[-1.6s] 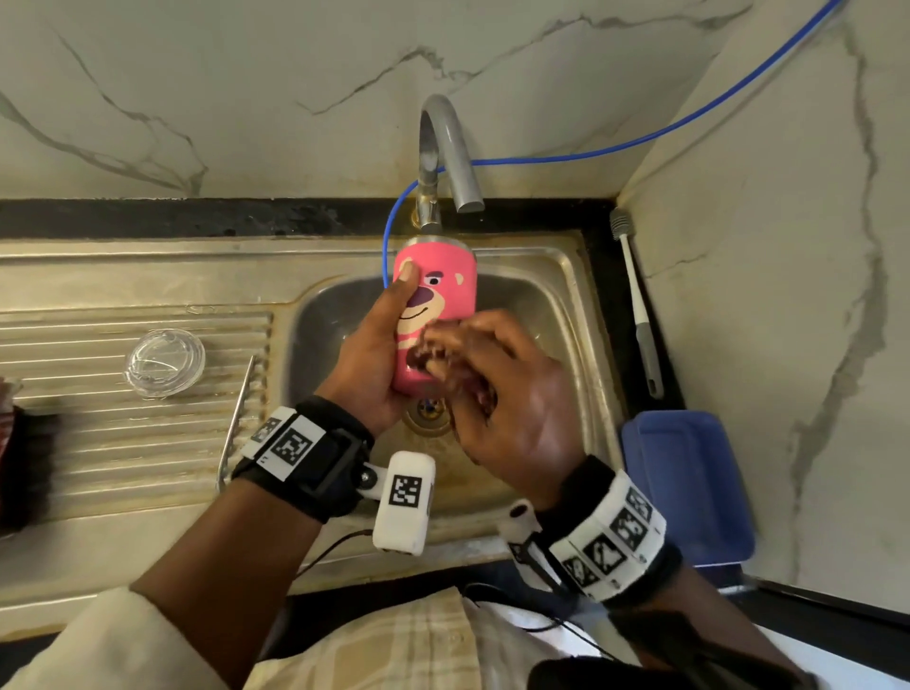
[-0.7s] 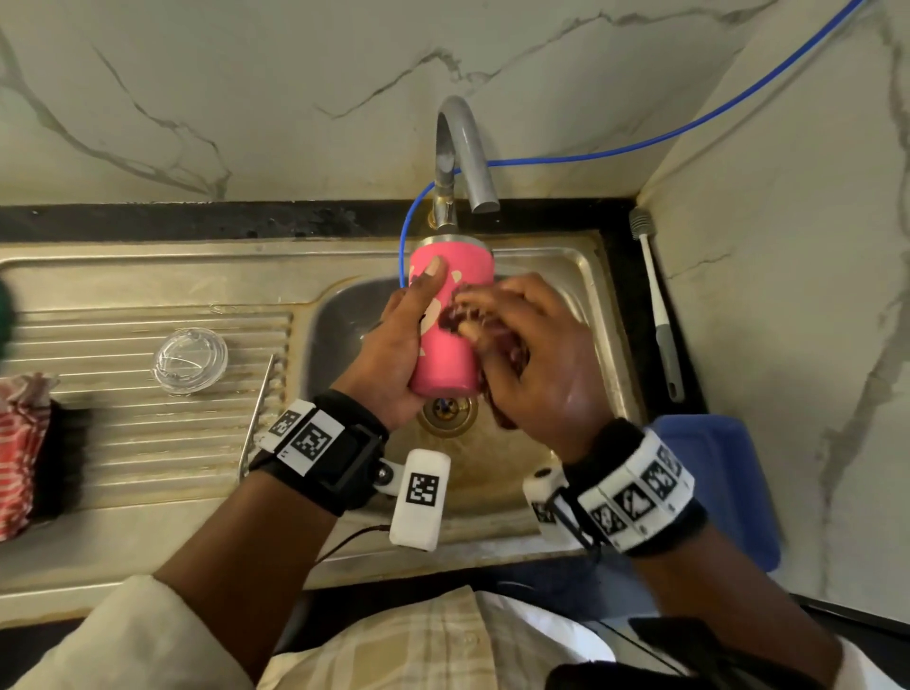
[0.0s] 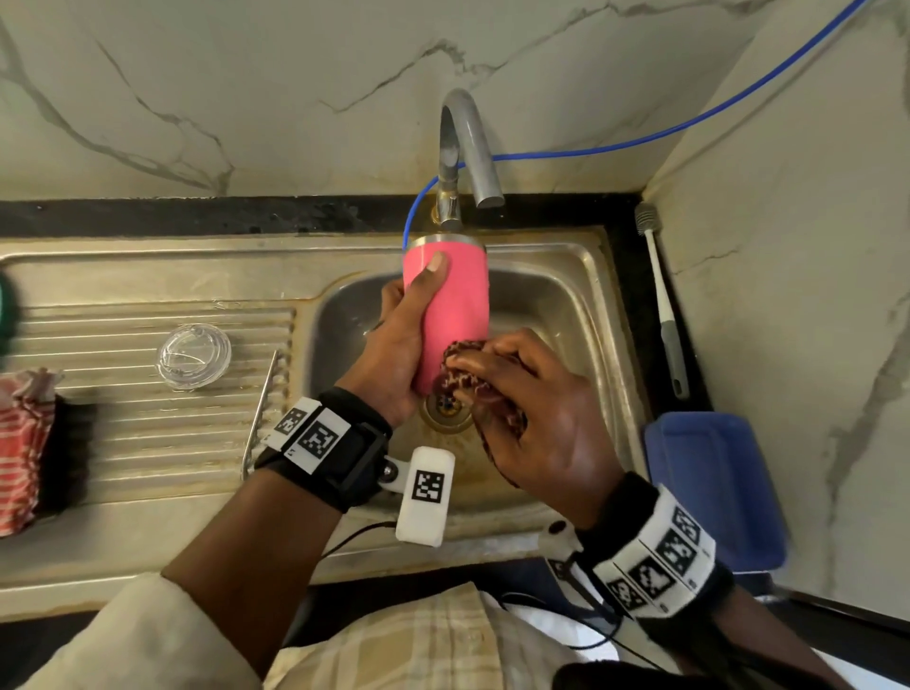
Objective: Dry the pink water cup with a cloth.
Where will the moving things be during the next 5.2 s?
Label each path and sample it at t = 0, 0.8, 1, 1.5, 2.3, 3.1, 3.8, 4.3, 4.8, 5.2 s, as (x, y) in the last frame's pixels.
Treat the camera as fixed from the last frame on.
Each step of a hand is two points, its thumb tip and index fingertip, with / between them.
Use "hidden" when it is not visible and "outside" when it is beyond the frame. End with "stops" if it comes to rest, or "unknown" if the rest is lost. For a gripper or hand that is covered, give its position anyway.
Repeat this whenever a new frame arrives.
pink bear-print cup: (448, 309) (453, 308) (460, 328) (441, 302) (441, 303) (450, 319) (457, 320) (451, 316) (446, 313) (472, 313)
maroon checked cloth: (472, 381) (471, 378) (512, 328) (478, 387) (483, 351) (494, 336) (505, 292) (492, 340) (488, 333) (534, 316)
left hand: (447, 264)/(441, 282) (449, 259)/(449, 286) (458, 274)/(471, 296) (413, 246)/(464, 291) (429, 251)/(469, 289) (450, 266)/(469, 291) (436, 278)/(470, 291) (445, 268)/(466, 296) (448, 264)/(473, 289) (460, 273)/(499, 297)
right hand: (471, 386)/(462, 351) (470, 393)/(461, 355) (496, 310)/(490, 281) (466, 386)/(459, 349) (463, 353)/(460, 319) (475, 334)/(471, 303) (487, 270)/(487, 244) (475, 333)/(467, 303) (470, 333)/(466, 304) (509, 292)/(504, 267)

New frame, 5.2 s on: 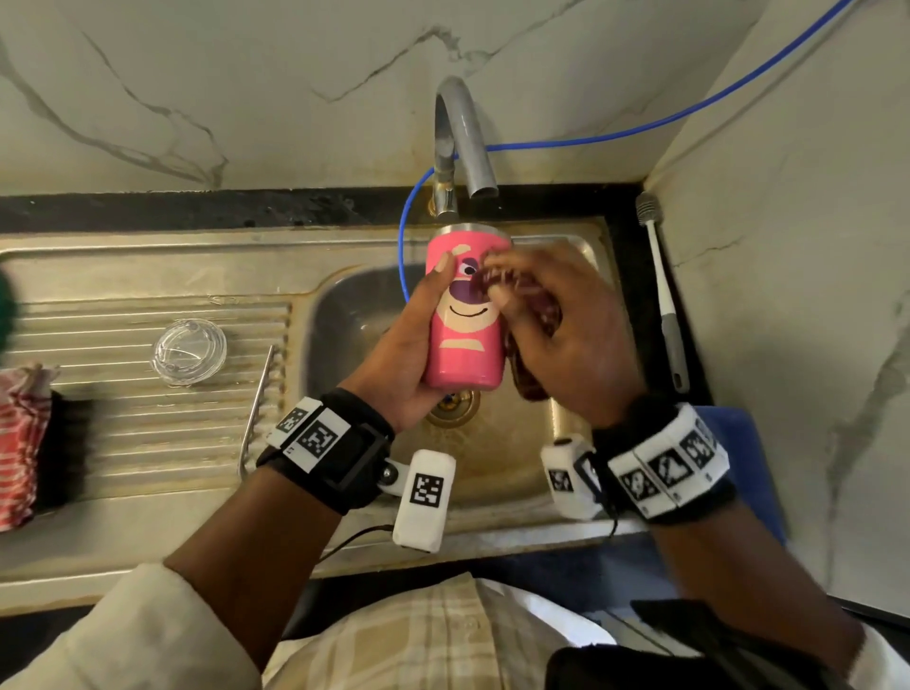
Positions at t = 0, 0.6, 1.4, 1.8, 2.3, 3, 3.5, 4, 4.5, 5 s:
pink bear-print cup: (466, 307) (448, 295) (442, 304) (445, 314) (500, 306) (503, 327) (481, 334) (483, 330) (481, 331) (497, 295)
maroon checked cloth: (529, 310) (486, 382) (505, 374) (516, 322) (569, 317) (583, 337) (528, 320) (532, 323) (524, 342) (525, 364)
left hand: (454, 267)/(494, 291) (441, 251)/(478, 280) (406, 254)/(458, 285) (419, 270)/(451, 289) (486, 281)/(476, 237) (520, 382)/(519, 286) (514, 382)/(502, 299) (528, 376)/(508, 298) (524, 385)/(498, 298) (542, 325)/(494, 262)
right hand: (503, 286)/(498, 260) (472, 374)/(466, 342) (490, 350)/(492, 316) (474, 303)/(501, 264) (568, 252)/(557, 252) (558, 292)/(542, 263) (507, 291)/(502, 265) (527, 323)/(517, 282) (535, 265)/(505, 265) (561, 311)/(541, 290)

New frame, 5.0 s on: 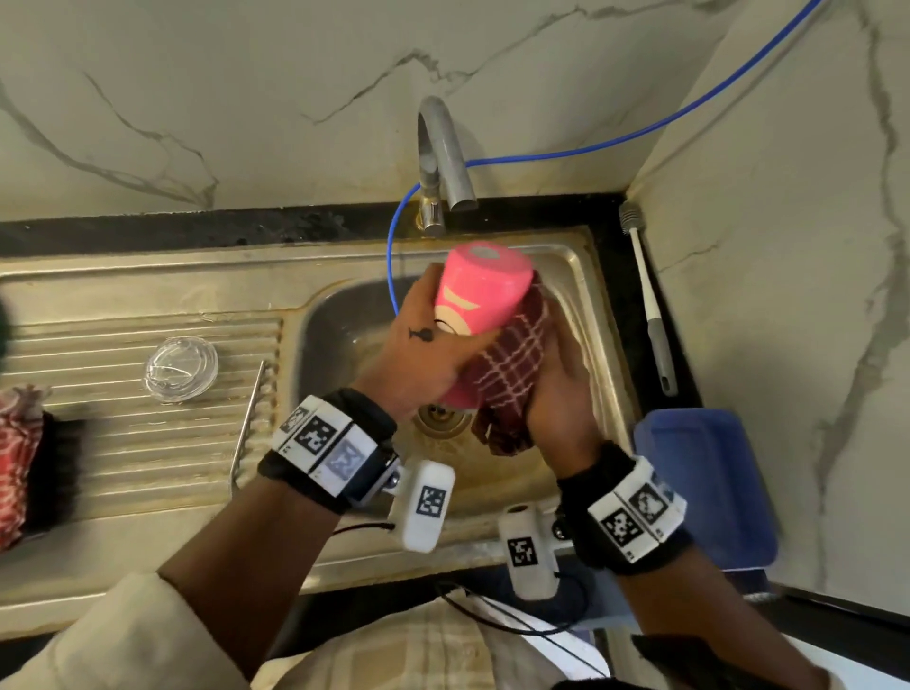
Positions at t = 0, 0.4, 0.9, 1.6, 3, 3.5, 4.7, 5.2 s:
pink bear-print cup: (478, 303) (432, 317) (427, 311) (444, 321) (480, 331) (465, 334) (421, 333) (404, 348)
maroon checked cloth: (509, 370) (493, 380) (473, 335) (470, 392) (493, 406) (491, 404) (542, 344) (481, 322)
left hand: (521, 330)/(476, 271) (418, 264)/(429, 297) (424, 266)/(472, 298) (462, 294)/(424, 300) (497, 309)/(460, 306) (452, 312)/(459, 324) (416, 288)/(436, 321) (408, 306)/(444, 326)
right hand: (542, 317)/(522, 297) (512, 324)/(526, 308) (467, 350)/(473, 303) (446, 411)/(440, 370) (492, 405)/(482, 389) (492, 397)/(486, 386) (570, 370)/(570, 378) (494, 345)/(478, 326)

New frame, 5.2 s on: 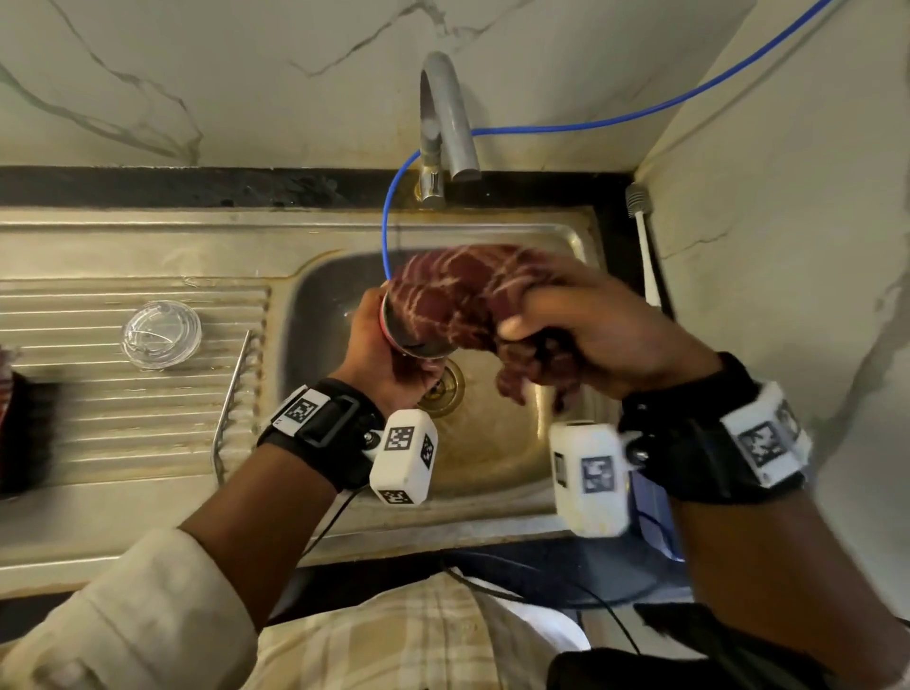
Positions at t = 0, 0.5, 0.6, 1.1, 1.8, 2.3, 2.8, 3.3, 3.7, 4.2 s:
pink bear-print cup: (397, 324) (388, 323) (391, 323) (418, 312) (413, 310) (426, 317) (442, 317) (454, 314) (453, 304) (455, 291)
maroon checked cloth: (481, 302) (431, 325) (434, 329) (461, 344) hidden hidden (479, 365) (494, 392) (495, 355) hidden
left hand: (403, 281)/(439, 304) (383, 284)/(424, 316) (387, 284)/(424, 315) (409, 276)/(389, 297) (415, 267)/(373, 299) (437, 277)/(382, 283) (439, 252)/(423, 268) (459, 286)/(429, 263) (462, 265)/(432, 260) (461, 258)/(428, 255)
right hand: (493, 327)/(477, 306) (453, 349)/(432, 301) (453, 348)/(431, 306) (453, 345)/(439, 331) (447, 347)/(442, 325) (436, 355)/(443, 346) (459, 358)/(472, 342) (475, 358)/(473, 343) (482, 337)/(491, 334) (480, 323)/(475, 312)

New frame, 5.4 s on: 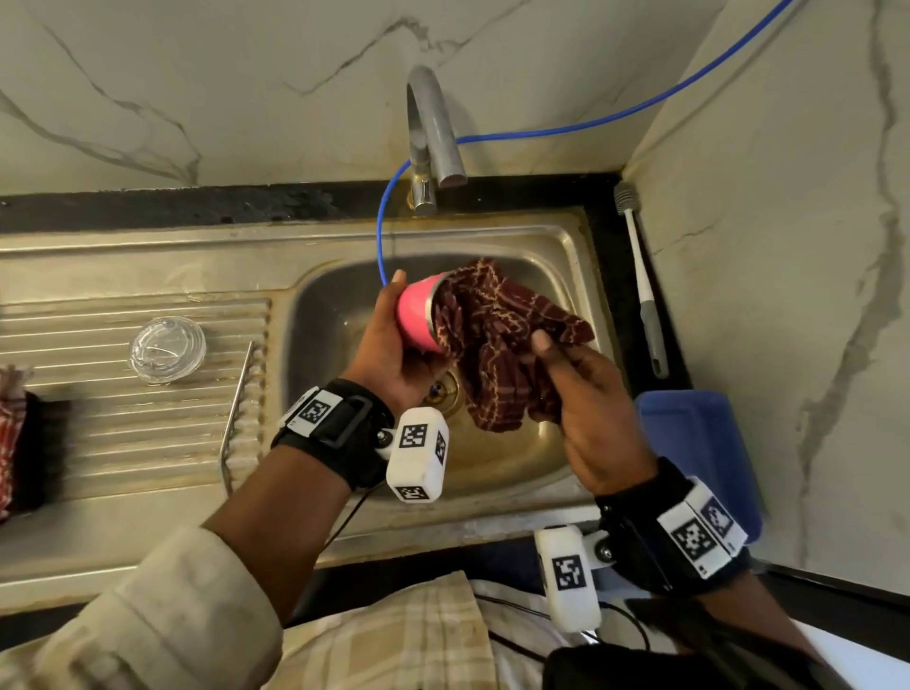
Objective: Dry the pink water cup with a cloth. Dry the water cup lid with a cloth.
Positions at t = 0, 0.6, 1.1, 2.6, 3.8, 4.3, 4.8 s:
pink bear-print cup: (422, 313) (438, 316) (378, 297) (215, 248) stops
maroon checked cloth: (500, 339) (498, 334) (470, 357) (416, 319) (412, 332) (449, 341) (471, 349)
clear plastic cup lid: (168, 349) (168, 349) (168, 349) (164, 330) (351, 311) (419, 284) (462, 319)
left hand: (412, 271)/(449, 298) (424, 272)/(459, 305) (354, 251)/(360, 282) (211, 329)/(146, 304) (339, 266)/(405, 295) (392, 242)/(426, 271) (458, 257)/(463, 328)
right hand: (545, 334)/(517, 338) (467, 377)/(506, 278) (458, 357)/(471, 319) (407, 316)/(421, 296) (397, 315)/(397, 278) (450, 283)/(423, 295) (476, 364)/(450, 323)

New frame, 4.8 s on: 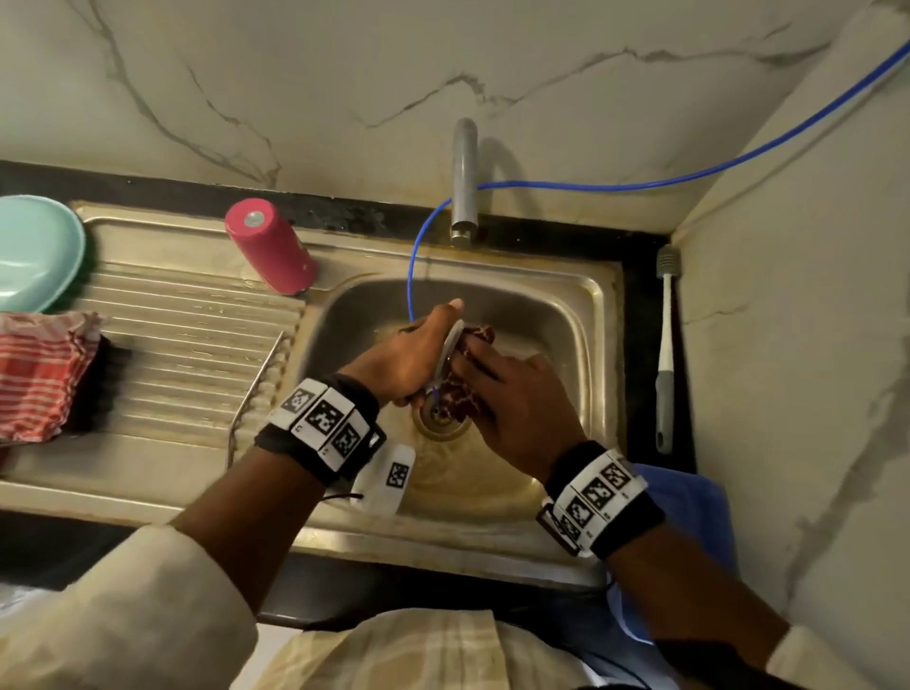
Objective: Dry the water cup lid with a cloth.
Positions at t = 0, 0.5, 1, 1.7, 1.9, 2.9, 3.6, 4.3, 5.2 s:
maroon checked cloth: (461, 381) (464, 380) (463, 391) (464, 346) (450, 339) (473, 341) (462, 346) (516, 334) (480, 320)
clear plastic cup lid: (448, 353) (470, 315) (449, 340) hidden hidden (420, 299) (422, 295) (463, 317) (440, 321)
left hand: (461, 295)/(455, 361) (463, 278)/(471, 315) (433, 315)/(453, 325) (417, 290)/(451, 299) (411, 288)/(433, 305) (394, 273)/(456, 295) (394, 276)/(456, 283) (445, 281)/(482, 299) (429, 253)/(479, 302)
right hand: (462, 397)/(446, 353) (471, 330)/(451, 316) (464, 332)/(434, 343) (464, 277)/(447, 290) (447, 297)/(437, 309) (464, 332)/(472, 309) (451, 342)/(462, 310) (504, 282)/(493, 288) (453, 276)/(450, 286)

